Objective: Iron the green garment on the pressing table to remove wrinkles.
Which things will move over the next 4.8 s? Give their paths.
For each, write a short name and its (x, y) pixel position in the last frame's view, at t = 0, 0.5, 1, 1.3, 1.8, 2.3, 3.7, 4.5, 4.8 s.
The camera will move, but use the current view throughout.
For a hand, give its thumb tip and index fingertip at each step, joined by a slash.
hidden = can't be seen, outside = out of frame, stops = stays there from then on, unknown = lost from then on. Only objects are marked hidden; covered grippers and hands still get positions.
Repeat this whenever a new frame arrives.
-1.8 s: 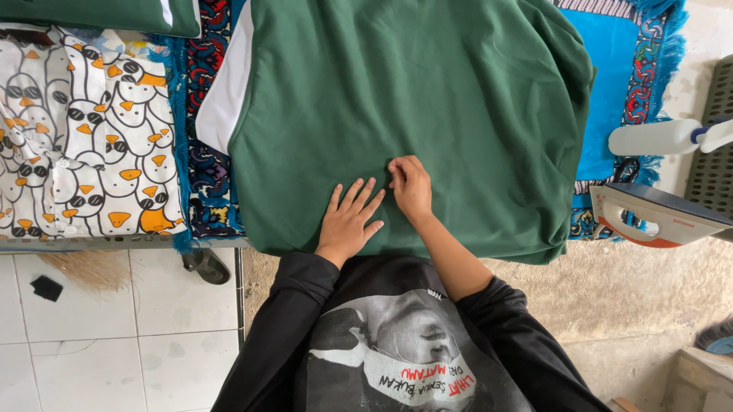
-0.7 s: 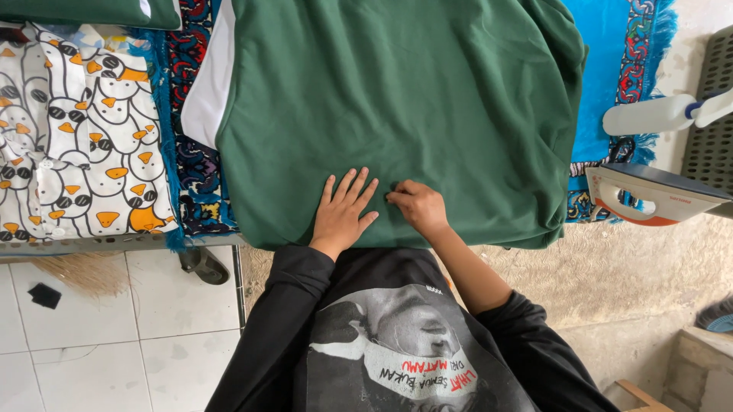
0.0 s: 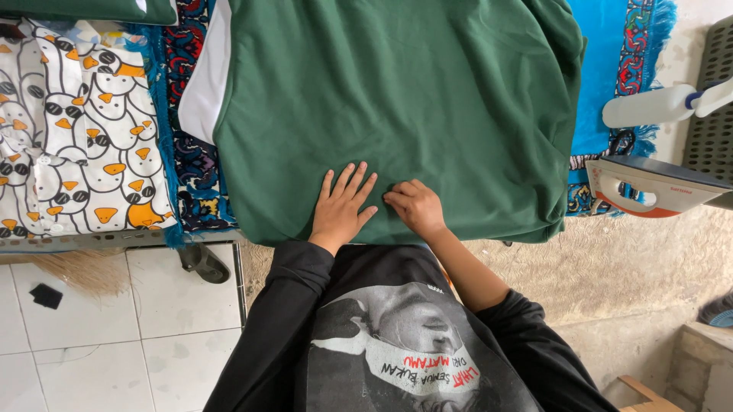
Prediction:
left hand: (377, 207)/(376, 176) (377, 207)/(376, 176) (377, 208)/(376, 176) (377, 207)/(376, 176) (376, 208)/(375, 176) (376, 209)/(375, 176) (376, 220)/(374, 177) (373, 227)/(373, 177) (372, 227)/(374, 176)
right hand: (386, 199)/(388, 199) (399, 191)/(399, 191) (387, 198)/(387, 196) (397, 193)/(397, 193) (385, 199)/(385, 198) (376, 199)/(375, 198) (391, 195)/(392, 194) (381, 200)/(382, 199) (376, 207)/(375, 207)

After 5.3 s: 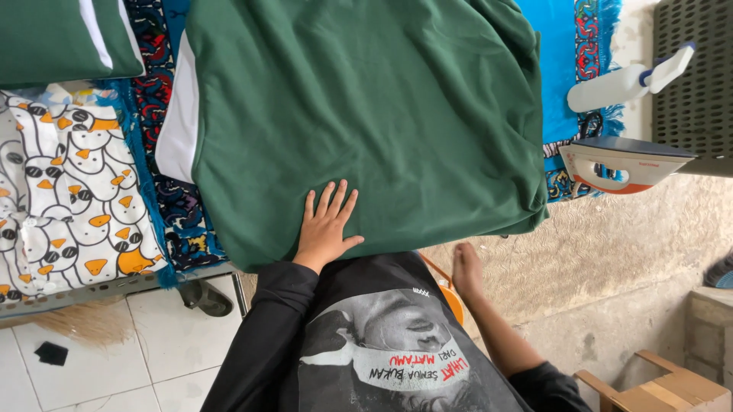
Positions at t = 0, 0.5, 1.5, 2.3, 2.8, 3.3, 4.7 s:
green sweatshirt with white panels: (361, 101) (361, 101) (361, 101) (361, 101) (361, 101) (367, 111) (390, 138)
left hand: (362, 239)/(356, 191) (363, 240)/(359, 195) (362, 238)/(359, 194) (363, 239)/(359, 194) (364, 237)/(360, 193) (364, 235)/(357, 192) (292, 296)/(293, 286)
right hand: (456, 254)/(452, 254) (492, 269)/(491, 253) (450, 208)/(450, 208) (427, 221)/(427, 221) (506, 223)/(495, 225) (536, 191)/(535, 191) (539, 214)/(534, 206)

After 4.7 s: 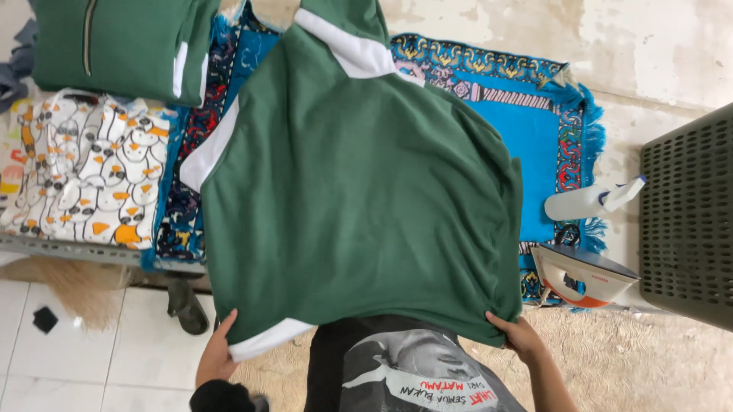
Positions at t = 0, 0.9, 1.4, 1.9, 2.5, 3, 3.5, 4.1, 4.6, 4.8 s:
green sweatshirt with white panels: (361, 200) (340, 84) (353, 130) (361, 130) (360, 144) (363, 144) (346, 133) stops
left hand: (231, 310)/(239, 305) (176, 162)/(182, 181) (212, 231)/(204, 218) (229, 257)/(226, 251) (211, 339)/(197, 356) (198, 197)/(200, 204) (303, 178)/(305, 156) (275, 158)/(269, 134) (276, 152)/(267, 129) (276, 150)/(269, 129)
right hand: (489, 311)/(494, 305) (534, 193)/(533, 197) (523, 253)/(531, 256) (499, 256)/(501, 254) (499, 262)/(499, 262) (518, 267)/(520, 274) (420, 225)/(444, 203) (437, 205)/(456, 185) (448, 201)/(458, 184) (404, 190)/(430, 173)

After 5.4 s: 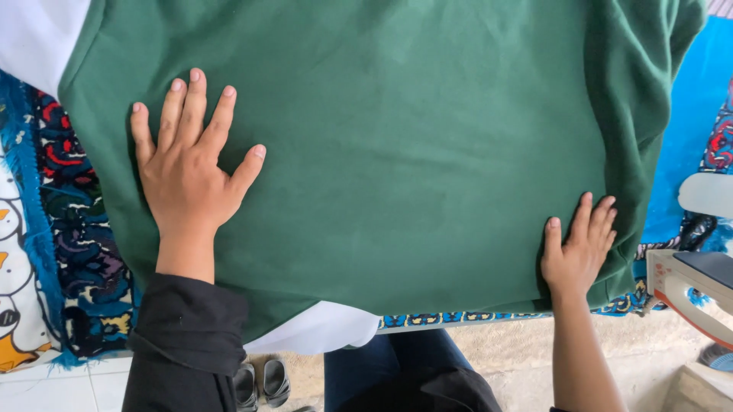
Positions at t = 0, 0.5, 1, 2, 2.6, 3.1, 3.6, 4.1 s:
right hand: (555, 219)/(591, 193) (411, 257)/(406, 222) (454, 221)/(458, 214) (473, 216)/(463, 220) (482, 222)/(474, 223) (568, 269)/(559, 280) (591, 365)/(606, 342) (717, 312)/(723, 308)

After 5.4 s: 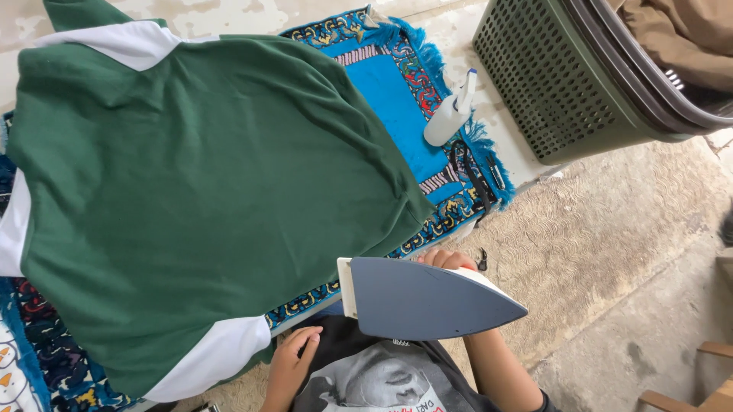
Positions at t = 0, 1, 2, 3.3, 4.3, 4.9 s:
white and orange iron: (426, 298) (451, 271) (480, 329) (500, 307) (487, 311) (461, 297)
left hand: (315, 335)/(323, 330) (333, 322)/(347, 289) (329, 323)/(346, 291) (332, 320)/(346, 290) (329, 320)/(345, 291) (308, 306)/(319, 291)
right hand: (442, 278)/(444, 280) (464, 264)/(466, 256) (478, 305)/(479, 286) (501, 291)/(510, 274) (493, 295)/(494, 279) (447, 277)/(442, 265)

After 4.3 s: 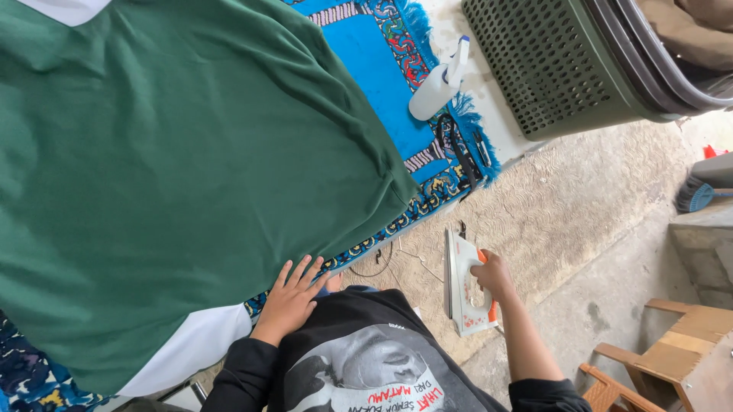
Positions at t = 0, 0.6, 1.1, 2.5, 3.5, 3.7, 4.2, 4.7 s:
white and orange iron: (468, 284) (445, 277) (375, 251) (285, 228) (208, 197) (204, 199) (268, 225) (265, 227)
left hand: (314, 302)/(330, 272) (291, 291)/(303, 275) (203, 319)/(174, 298) (202, 286)/(183, 260) (162, 335)/(126, 325) (165, 323)/(134, 324) (195, 256)/(182, 252) (174, 263)/(178, 264)
right hand: (476, 269)/(477, 253) (434, 256)/(429, 244) (394, 225)/(388, 207) (296, 234)/(289, 208) (217, 193)/(200, 175) (212, 196)/(199, 176) (281, 225)/(266, 203) (278, 227)/(263, 204)

